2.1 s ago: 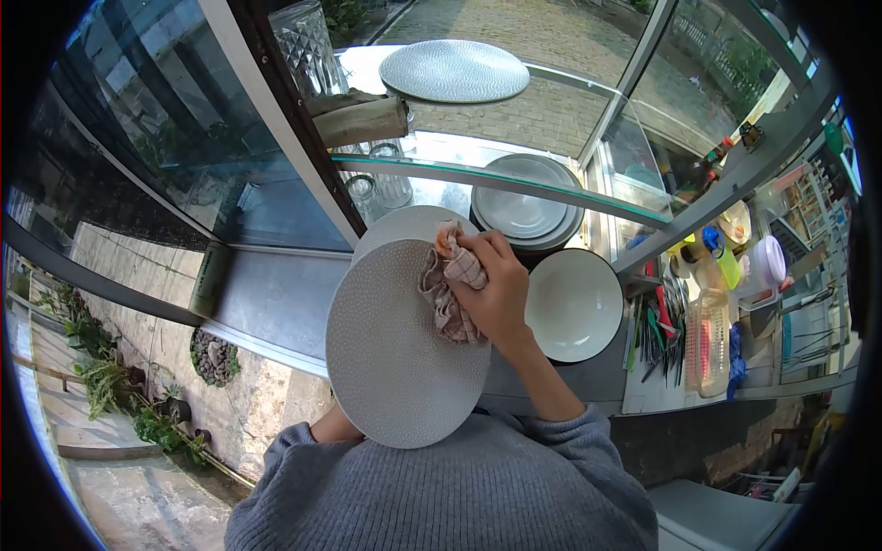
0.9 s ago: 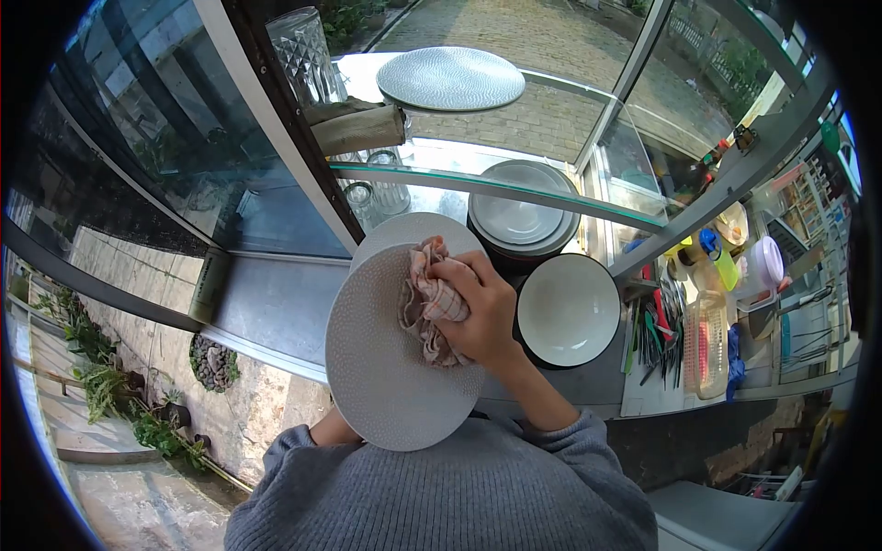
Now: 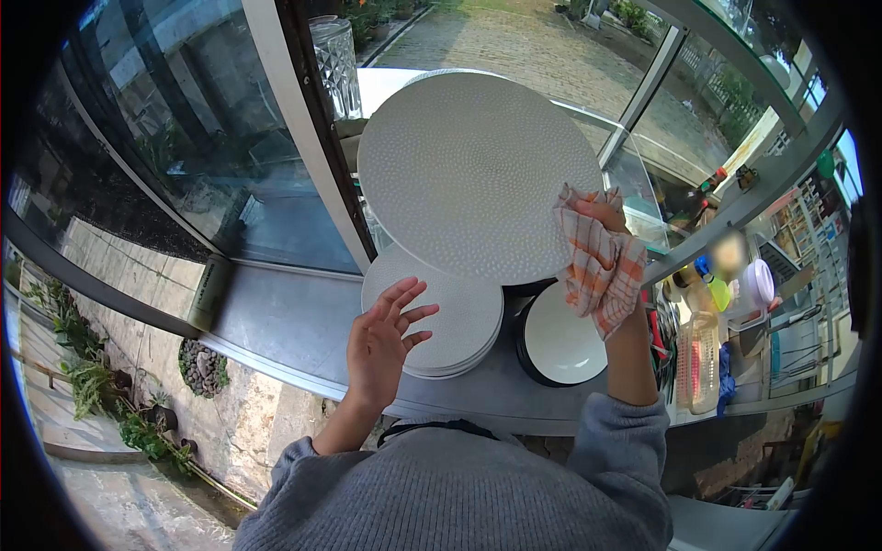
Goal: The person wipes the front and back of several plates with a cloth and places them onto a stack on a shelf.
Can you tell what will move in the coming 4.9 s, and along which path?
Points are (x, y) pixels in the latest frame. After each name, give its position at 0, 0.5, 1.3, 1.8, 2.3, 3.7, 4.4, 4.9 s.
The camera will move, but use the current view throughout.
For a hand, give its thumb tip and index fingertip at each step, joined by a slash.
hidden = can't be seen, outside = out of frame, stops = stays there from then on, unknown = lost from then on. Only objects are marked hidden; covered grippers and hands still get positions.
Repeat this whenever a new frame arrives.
white textured plate: (480, 179) (494, 111) (474, 98) stops
white textured plate: (441, 311) (441, 311) (441, 311) (441, 311) (440, 303) (429, 310) (485, 324) (492, 314)
orange checked cloth: (599, 259) (568, 164) (541, 156) (545, 347) (500, 388) (466, 318) (427, 375) (440, 349)
left hand: (369, 305)/(407, 280) (359, 303)/(392, 284) (379, 304)/(404, 291) (386, 313)/(365, 295) (392, 338)/(364, 315) (340, 328)/(338, 295) (389, 358)/(402, 305) (411, 370)/(413, 310)
right hand: (591, 221)/(577, 206) (571, 125)/(547, 126) (517, 114)/(538, 147) (526, 330)/(537, 320) (484, 364)/(504, 335) (454, 324)/(477, 288) (426, 368)/(434, 332) (429, 351)/(442, 317)

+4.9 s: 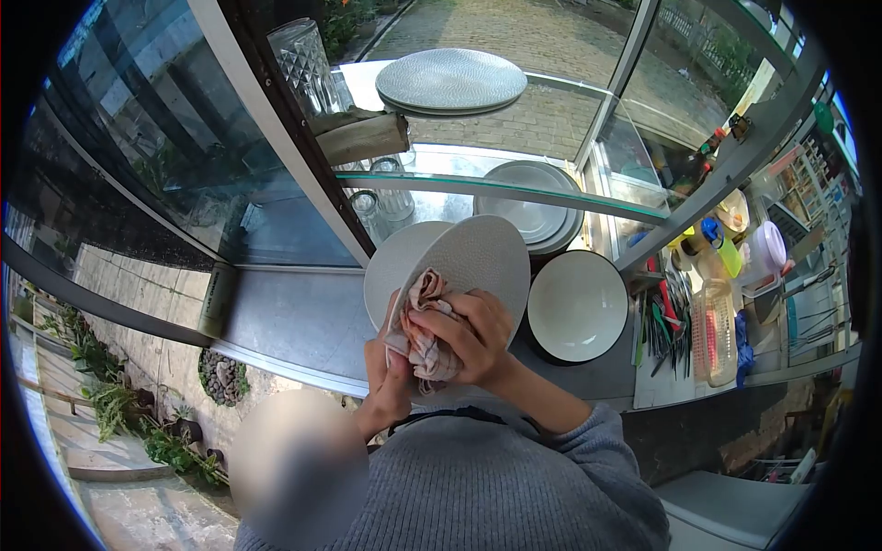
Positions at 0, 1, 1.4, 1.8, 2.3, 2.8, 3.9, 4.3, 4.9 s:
white textured plate: (462, 287) (424, 288) (440, 284) (437, 310) (420, 296) (455, 287) (437, 335) (422, 290) (425, 307)
orange checked cloth: (426, 331) (463, 321) (417, 369) (493, 258) (471, 309) (421, 331) (442, 267) (424, 341) (496, 283)
left hand: (398, 354)/(402, 295) (348, 362)/(365, 315) (364, 362)/(380, 305) (369, 372)/(381, 322) (338, 355)/(363, 314) (382, 354)/(404, 304) (371, 350)/(399, 320) (337, 351)/(371, 310) (354, 367)/(384, 326)
right hand: (416, 334)/(424, 297) (450, 335)/(454, 310) (409, 378)/(411, 346) (475, 265)/(493, 230) (460, 322)/(465, 292) (410, 347)/(420, 305) (418, 287)/(433, 243) (409, 363)/(406, 328) (484, 293)/(491, 263)

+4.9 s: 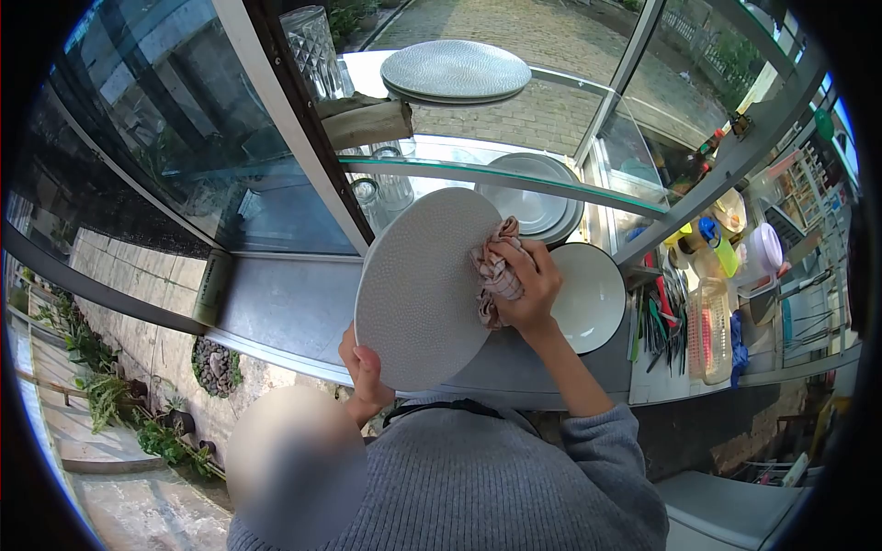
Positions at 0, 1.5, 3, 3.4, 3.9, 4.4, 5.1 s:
white textured plate: (427, 289) (452, 279) (431, 307) (441, 277) (464, 303) (459, 324) (492, 273)
orange checked cloth: (498, 270) (425, 340) (493, 289) (420, 377) (460, 294) (471, 275) (450, 320)
left hand: (353, 351)/(383, 311) (383, 336)/(409, 292) (354, 362)/(377, 300) (365, 367)/(390, 323) (402, 371)/(411, 299) (411, 366)/(428, 311) (426, 362)/(431, 291)
right hand: (484, 280)/(492, 249) (411, 351)/(416, 312) (470, 304)/(481, 274) (403, 394)/(397, 363) (438, 303)/(459, 266) (440, 291)/(467, 248) (432, 321)/(452, 284)

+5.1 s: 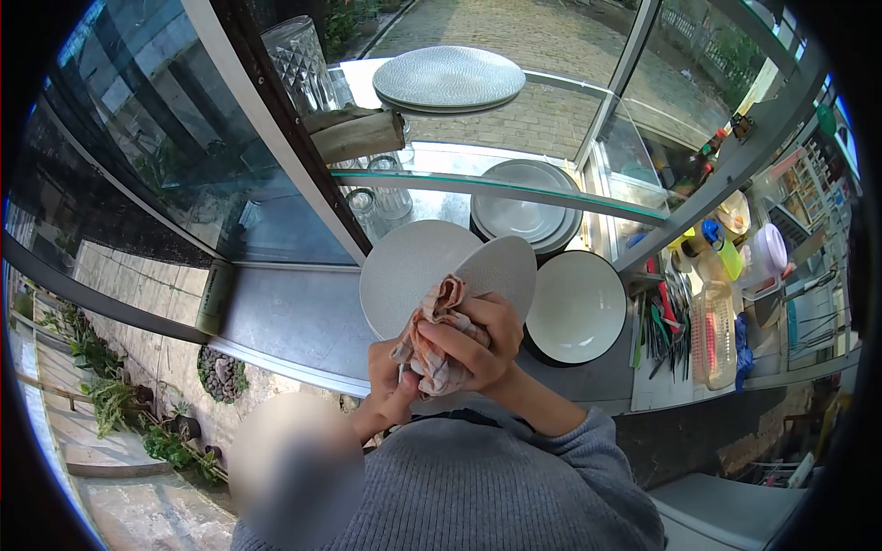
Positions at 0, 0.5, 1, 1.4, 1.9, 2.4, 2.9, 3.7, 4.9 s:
white textured plate: (482, 289) (462, 323) (460, 294) (453, 315) (478, 282) (488, 282) (467, 348) (424, 336) (430, 292)
orange checked cloth: (438, 339) (454, 315) (439, 342) (466, 296) (439, 326) (447, 327) (506, 305) (425, 349) (460, 282)
left hand: (415, 379)/(423, 306) (410, 372)/(417, 302) (401, 359)/(412, 294) (404, 364)/(414, 299) (412, 366)/(422, 296) (420, 374)/(432, 304) (433, 398)/(439, 314) (364, 404)/(387, 318) (374, 345)/(393, 283)
right hand: (421, 339)/(438, 304) (430, 332)/(456, 286) (412, 367)/(429, 322) (441, 315)/(456, 273) (415, 342)/(433, 303) (425, 337)/(446, 298) (483, 312)/(506, 277) (399, 364)/(415, 325) (438, 300)/(455, 258)

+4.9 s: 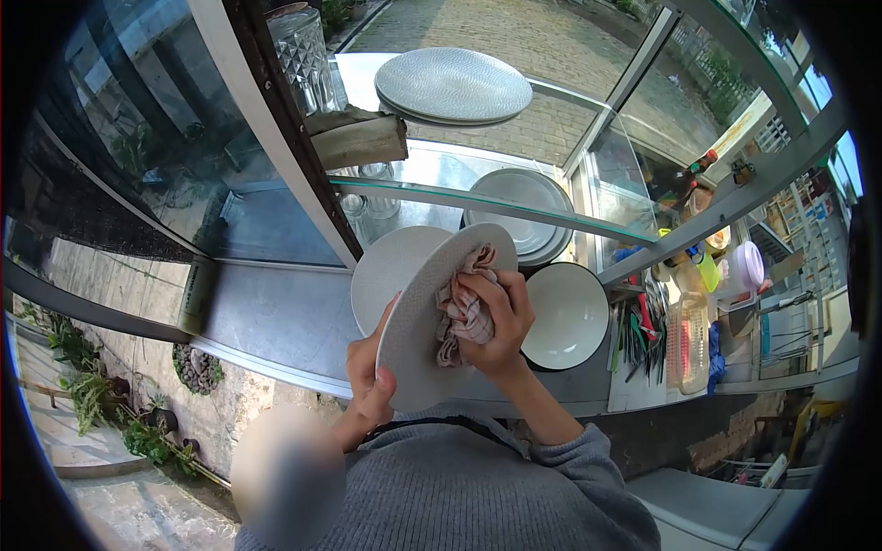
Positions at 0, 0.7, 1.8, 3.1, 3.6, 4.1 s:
white textured plate: (438, 317) (432, 320) (421, 346) (425, 340) (396, 313) (414, 300)
orange checked cloth: (466, 306) (462, 302) (466, 277) (456, 297) (498, 309) (525, 361)
left hand: (389, 373)/(397, 303) (371, 366)/(390, 305) (373, 388)/(399, 341) (371, 393)/(395, 339) (285, 375)/(330, 327) (308, 311)/(329, 287)
right hand: (443, 322)/(463, 284) (439, 320)/(459, 278) (445, 285)/(465, 248) (439, 308)/(458, 269) (481, 312)/(506, 280) (504, 335)/(511, 305)

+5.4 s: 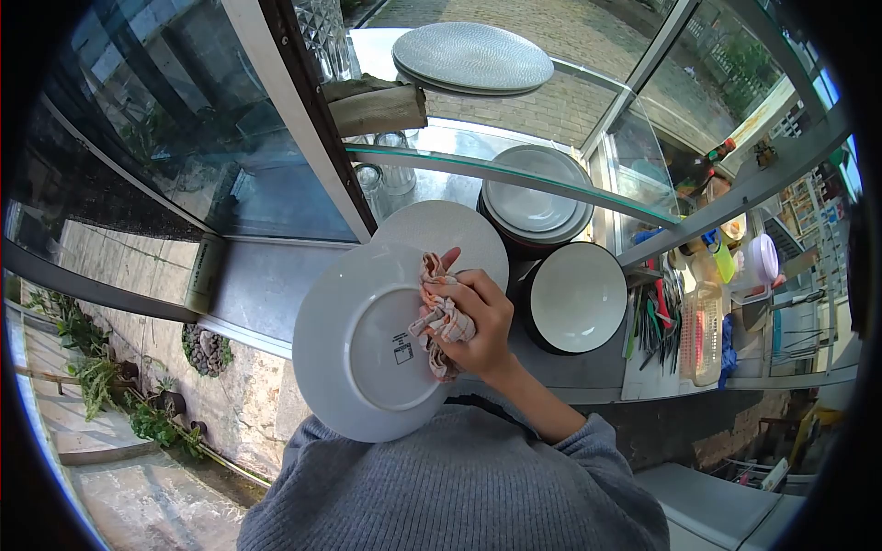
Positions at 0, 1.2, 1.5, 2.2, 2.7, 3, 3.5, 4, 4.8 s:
white textured plate: (375, 342) (354, 334) (352, 331) (390, 365) (401, 354) (390, 371) (386, 361) (360, 335) (411, 377)
orange checked cloth: (442, 314) (455, 368) (426, 428) (431, 362) (407, 404) (439, 326) (434, 320) (430, 421) (412, 305)
left hand: (400, 217)/(442, 199) (334, 256)/(350, 219) (315, 253)/(326, 220) (375, 284)/(384, 264) (392, 279)/(405, 264) (406, 308)/(399, 266) (361, 281)/(363, 256) (301, 263)/(303, 249) (358, 303)/(381, 272)
right hand: (430, 322)/(437, 286) (432, 374)/(447, 342) (410, 433)/(406, 421) (409, 378)/(419, 345) (387, 408)/(393, 388) (414, 338)/(426, 299) (418, 324)/(427, 291) (405, 419)/(416, 400) (396, 323)/(394, 284)

